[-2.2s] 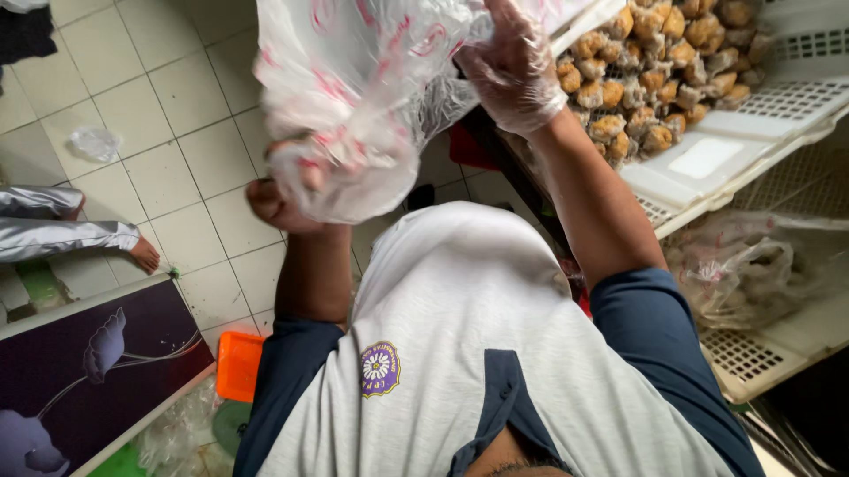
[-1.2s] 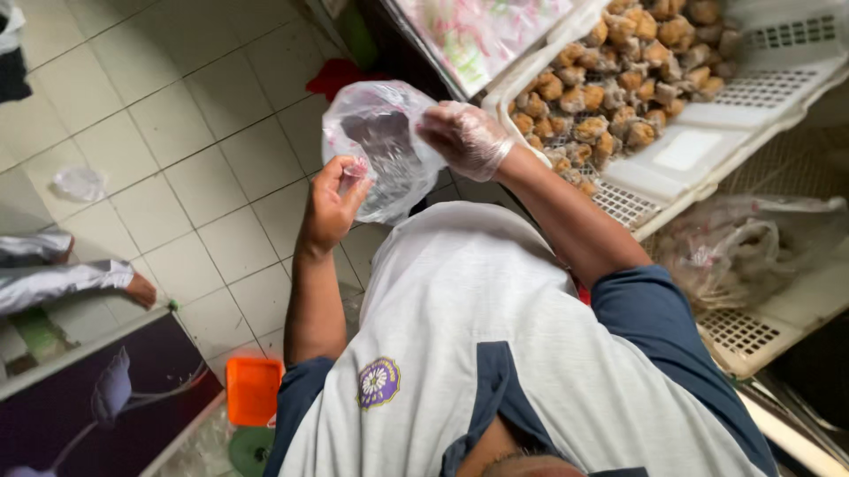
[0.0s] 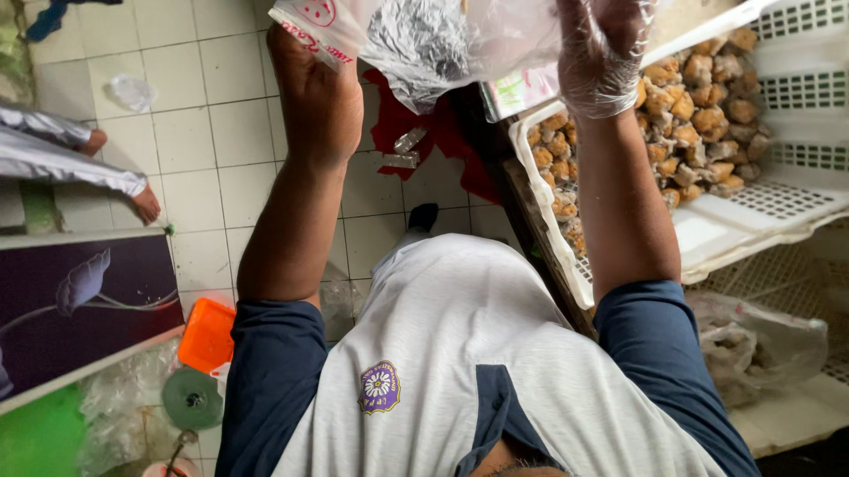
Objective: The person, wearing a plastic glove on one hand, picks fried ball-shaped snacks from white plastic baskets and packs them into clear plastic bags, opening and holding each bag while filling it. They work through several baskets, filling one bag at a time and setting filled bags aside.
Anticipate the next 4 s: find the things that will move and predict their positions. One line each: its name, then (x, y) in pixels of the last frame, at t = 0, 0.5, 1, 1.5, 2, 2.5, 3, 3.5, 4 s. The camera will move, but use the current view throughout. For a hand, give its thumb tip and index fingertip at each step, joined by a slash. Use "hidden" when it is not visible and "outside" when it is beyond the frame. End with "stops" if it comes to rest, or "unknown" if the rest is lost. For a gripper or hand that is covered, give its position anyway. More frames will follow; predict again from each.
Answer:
clear plastic bag with red print: (424, 40) (339, 14) (386, 22) (335, 142) (430, 94) (443, 137) (507, 155) (613, 223) (607, 171)
left hand: (345, 23)/outside (271, 69)/(253, 37) (329, 91)/(314, 74) (454, 185)/(453, 166) (464, 272)/(486, 264) (411, 198)/(422, 189) (511, 246)/(509, 240) (632, 215)/(621, 213) (613, 165)/(603, 161)
right hand: outside (444, 26)/(462, 14) (456, 36)/(480, 28) (415, 127)/(419, 104) (458, 130)/(519, 81) (501, 211)/(485, 192) (579, 229)/(603, 231) (638, 296)/(647, 268) (590, 201)/(614, 186)

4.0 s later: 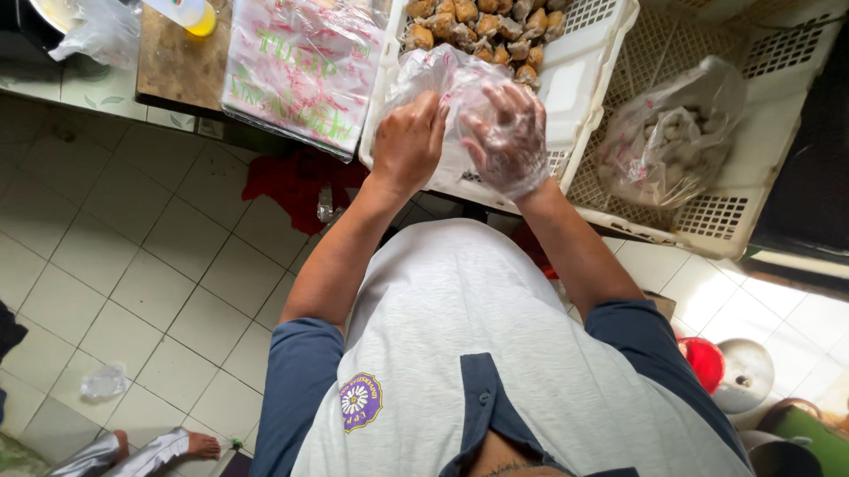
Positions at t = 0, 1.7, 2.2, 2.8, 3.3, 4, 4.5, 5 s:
clear plastic bag with red print: (448, 113) (473, 139) (479, 138) (454, 146) (501, 148) (485, 136) (498, 156) (498, 138)
fried snack ball: hidden hidden hidden (469, 143) (488, 151) hidden hidden hidden
fried snack ball: hidden hidden hidden hidden hidden (485, 36) (498, 181) hidden
left hand: (445, 108)/(436, 111) (429, 104)/(438, 100) (439, 105)/(442, 99) (448, 127)/(445, 127) (458, 132)/(456, 133) (457, 127)/(455, 133) (458, 133)/(464, 136) (471, 142)/(474, 141)

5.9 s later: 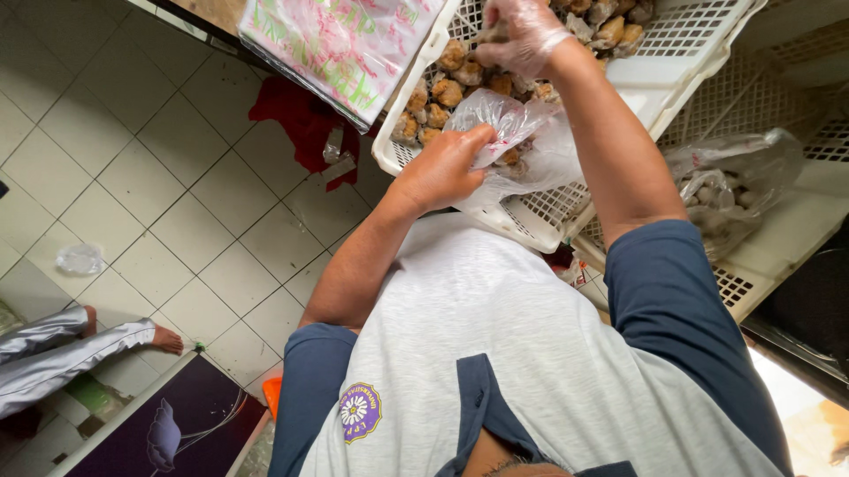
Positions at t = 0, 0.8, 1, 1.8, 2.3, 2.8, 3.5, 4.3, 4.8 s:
clear plastic bag with red print: (520, 146) (515, 155) (517, 151) (517, 152) (525, 156) (511, 150) (532, 151) (521, 154) (537, 153)
fried snack ball: (495, 33) (522, 149) (499, 164) hidden hidden hidden hidden hidden hidden
left hand: (485, 170)/(493, 141) (486, 124)/(490, 132) (492, 147)/(494, 151) (495, 162)/(498, 153) (489, 125)/(491, 124) (503, 164)/(504, 168) (495, 151)/(498, 142) (501, 175)/(507, 164) (491, 135)/(493, 143)
right hand: (481, 52)/(487, 23) (500, 160)/(513, 134) (486, 172)/(495, 155) (487, 63)/(476, 39) (550, 138)/(543, 113) (526, 175)/(524, 170) (532, 66)/(537, 35) (500, 61)/(498, 39) (568, 79)/(568, 57)

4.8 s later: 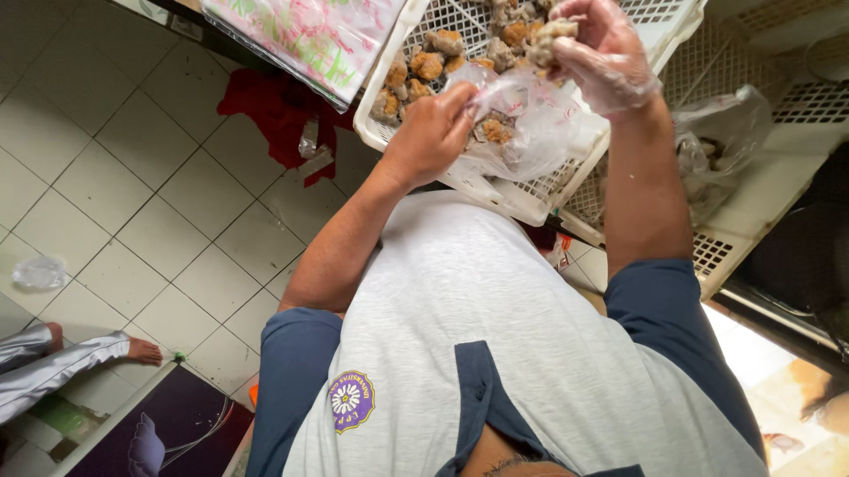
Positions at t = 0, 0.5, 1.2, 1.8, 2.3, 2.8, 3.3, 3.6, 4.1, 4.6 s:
clear plastic bag with red print: (520, 126) (495, 126) (505, 132) (502, 125) (498, 131) (498, 132) (497, 131) (510, 135) (505, 132) (497, 129)
fried snack ball: (444, 42) (444, 42) outside (513, 135) hidden hidden hidden hidden hidden hidden
fried snack ball: hidden hidden hidden hidden hidden (481, 30) (514, 134) hidden hidden hidden
fried snack ball: hidden hidden hidden hidden hidden hidden (485, 69) (485, 69) (500, 14) (502, 136)
left hand: (473, 110)/(475, 118) (485, 159)/(484, 153) (489, 155)/(482, 149) (487, 124)/(497, 125) (485, 182)/(495, 178) (492, 170)/(506, 164) (491, 129)/(502, 108) (491, 174)/(509, 166) (489, 166)/(505, 153) (484, 131)/(496, 121)
right hand: (548, 47)/(547, 24) (511, 149)/(512, 147) (484, 20)/outside (511, 154)/(504, 130) (476, 62)/(470, 44) (477, 42)/(472, 17) (517, 159)/(507, 132) (536, 71)/(533, 65) (490, 30)/(489, 16) (517, 163)/(510, 125)

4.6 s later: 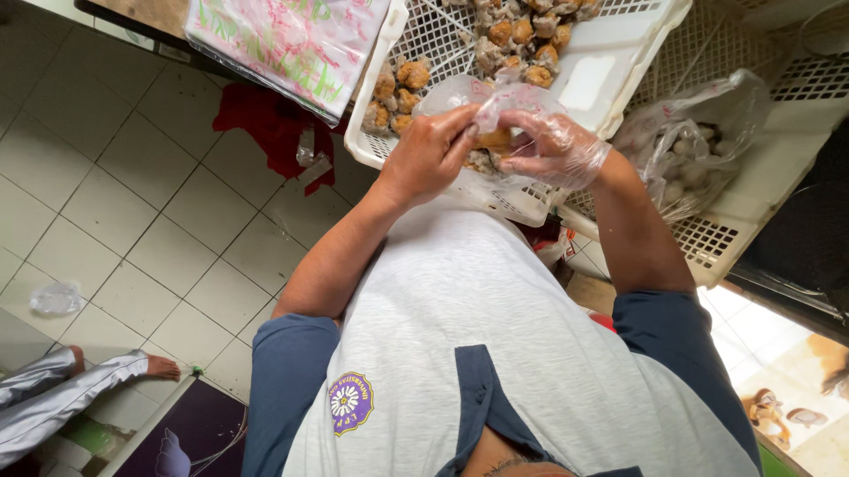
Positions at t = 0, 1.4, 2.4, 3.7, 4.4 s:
left hand: (475, 134)/(487, 122) (488, 153)/(502, 136) (491, 141)/(500, 127) (491, 179)/(487, 173) (490, 152)/(497, 151)
right hand: (511, 162)/(501, 125) (516, 157)/(505, 141) (560, 113)/(551, 85) (441, 64)/(443, 50) (539, 153)/(531, 143)

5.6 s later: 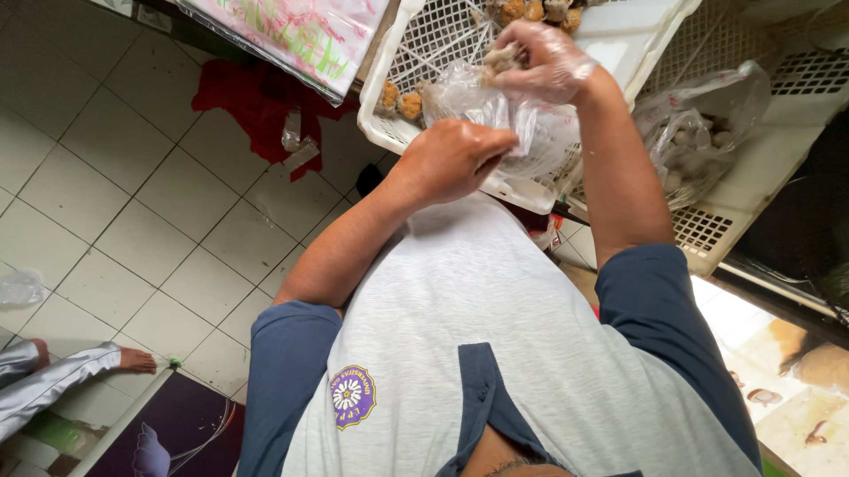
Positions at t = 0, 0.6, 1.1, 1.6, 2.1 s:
fried snack ball: (387, 97) (387, 97) (449, 49) outside hidden
left hand: (506, 148)/(508, 146) (503, 144)/(501, 143) (489, 161)/(487, 165) (500, 121)/(498, 124) (501, 124)/(502, 119)
right hand: (501, 82)/(499, 56) (517, 93)/(520, 84) (394, 94)/(365, 85) outside (510, 125)/(509, 113)

